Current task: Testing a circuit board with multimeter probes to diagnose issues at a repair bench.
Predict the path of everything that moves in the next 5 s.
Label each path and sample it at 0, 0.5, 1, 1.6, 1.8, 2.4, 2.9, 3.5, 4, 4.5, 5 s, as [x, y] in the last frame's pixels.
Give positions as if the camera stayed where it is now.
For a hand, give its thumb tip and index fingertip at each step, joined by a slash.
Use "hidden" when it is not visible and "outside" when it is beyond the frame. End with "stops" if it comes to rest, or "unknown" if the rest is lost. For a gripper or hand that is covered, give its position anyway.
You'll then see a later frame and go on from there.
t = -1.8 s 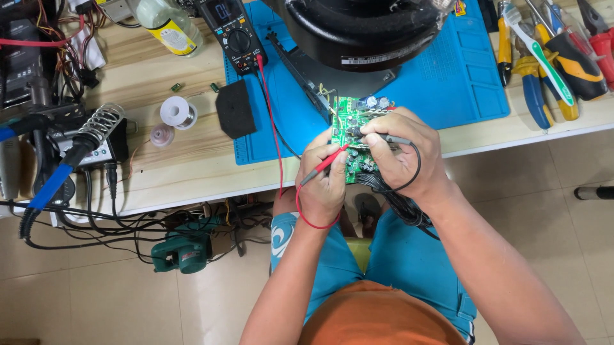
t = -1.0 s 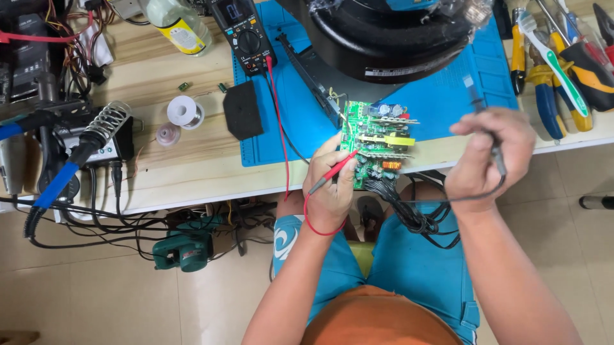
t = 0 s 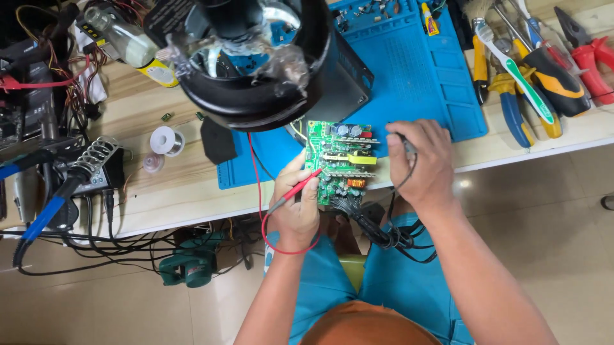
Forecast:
red multimeter probe: [296, 189] [292, 185] [291, 184] [292, 184] [292, 184] [293, 183] [291, 186] [284, 191] [283, 191] [289, 190] [288, 189]
black multimeter probe: [404, 143] [408, 136] [390, 152] [390, 160] [390, 160] [391, 160] [390, 161] [388, 161] [388, 165] [386, 165] [393, 166]
left hand: [315, 179]/[310, 174] [311, 177]/[305, 174] [310, 177]/[304, 173] [311, 177]/[306, 173] [312, 177]/[306, 173] [312, 177]/[306, 174] [309, 179]/[304, 174] [302, 180]/[300, 176] [299, 179]/[298, 177] [303, 179]/[300, 178] [305, 178]/[303, 175]
right hand: [390, 136]/[387, 128] [398, 140]/[393, 119] [380, 145]/[381, 136] [378, 150]/[377, 143] [376, 150]/[377, 142] [378, 149]/[378, 142] [378, 150]/[376, 142] [380, 155]/[374, 143] [380, 158]/[372, 145] [376, 161]/[370, 145] [381, 168]/[376, 145]

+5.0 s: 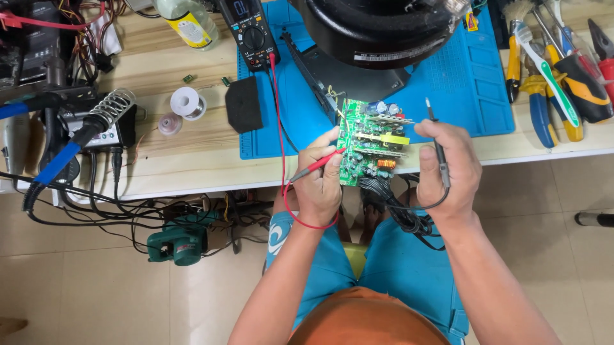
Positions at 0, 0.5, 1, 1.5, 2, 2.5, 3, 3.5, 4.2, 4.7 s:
black multimeter probe: [438, 148] [408, 127] [400, 139] [390, 147] [387, 144] stops
right hand: [427, 148]/[422, 126] [387, 125]/[386, 118] [379, 137]/[379, 134] [369, 143]/[371, 144] stops

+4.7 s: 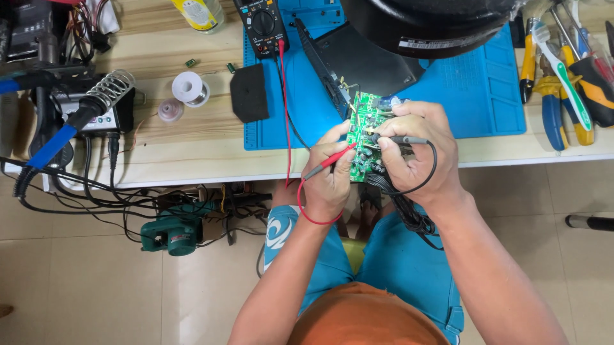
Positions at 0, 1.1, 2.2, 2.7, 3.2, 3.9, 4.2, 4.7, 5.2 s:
black multimeter probe: [400, 140] [401, 141] [404, 140] [403, 141] [403, 139] [403, 139] [403, 139] [403, 139] [464, 143]
right hand: [381, 134]/[384, 138] [382, 135]/[382, 134] [383, 135]/[385, 136] [384, 134]/[387, 135] [382, 132]/[385, 136] [382, 133]/[385, 134] [382, 133]/[385, 134] [381, 132]/[384, 133] [453, 145]/[450, 122]

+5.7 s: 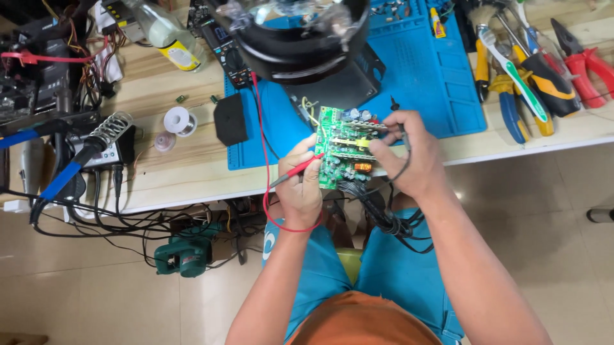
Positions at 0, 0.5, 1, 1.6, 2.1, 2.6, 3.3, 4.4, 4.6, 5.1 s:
green circuit board: [347, 148] [357, 142] [349, 131] [344, 134] stops
red multimeter probe: [297, 170] [300, 156] [299, 157] [297, 158] [305, 158] [304, 159] [310, 166] [306, 163] stops
black multimeter probe: [401, 127] [415, 121] [406, 109] [401, 117] stops
left hand: [319, 159]/[314, 157] [323, 149]/[316, 147] [319, 148]/[314, 147] [316, 152]/[312, 148] [324, 152]/[320, 145] [324, 151]/[321, 144] [328, 156]/[326, 147] [324, 152]/[321, 142] [326, 153]/[325, 143] [328, 154]/[325, 146]
right hand: [368, 142]/[387, 123] [386, 131]/[405, 120] [377, 114]/[396, 109] [373, 122]/[392, 111] [370, 124]/[387, 113] [372, 122]/[386, 112] [372, 117]/[384, 110] stops

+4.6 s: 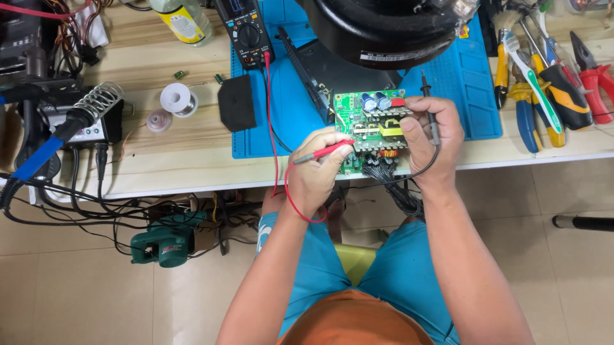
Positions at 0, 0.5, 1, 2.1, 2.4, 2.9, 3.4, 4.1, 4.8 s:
black multimeter probe: [431, 114] [429, 113] [430, 115] [426, 115] [424, 114] [444, 136] [402, 155] [388, 149] [385, 150]
right hand: [405, 114]/[416, 107] [404, 113]/[414, 107] [406, 113]/[414, 107] [402, 115]/[410, 109] [403, 115]/[409, 107] [435, 143]/[437, 108] [383, 148]/[380, 144] [369, 140]/[370, 143] [367, 143]/[366, 143]

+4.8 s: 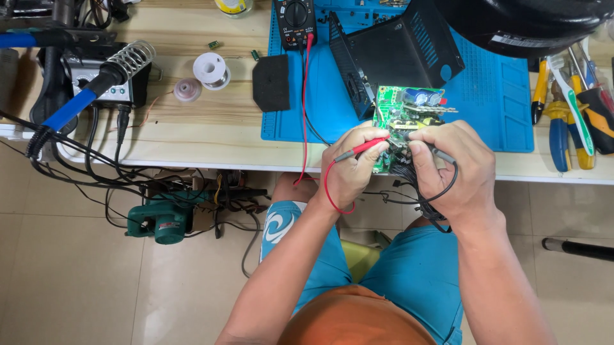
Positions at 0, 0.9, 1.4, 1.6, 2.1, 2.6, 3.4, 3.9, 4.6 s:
black multimeter probe: [432, 149] [432, 151] [431, 151] [432, 152] [479, 160] [468, 138] [474, 143] [467, 143] [463, 142]
right hand: [414, 138]/[411, 139] [415, 138]/[410, 145] [414, 139]/[409, 145] [414, 139]/[409, 146] [468, 152]/[457, 140] [463, 125]/[457, 117] [453, 141]/[463, 125] [449, 142]/[459, 126] [454, 130]/[454, 120]

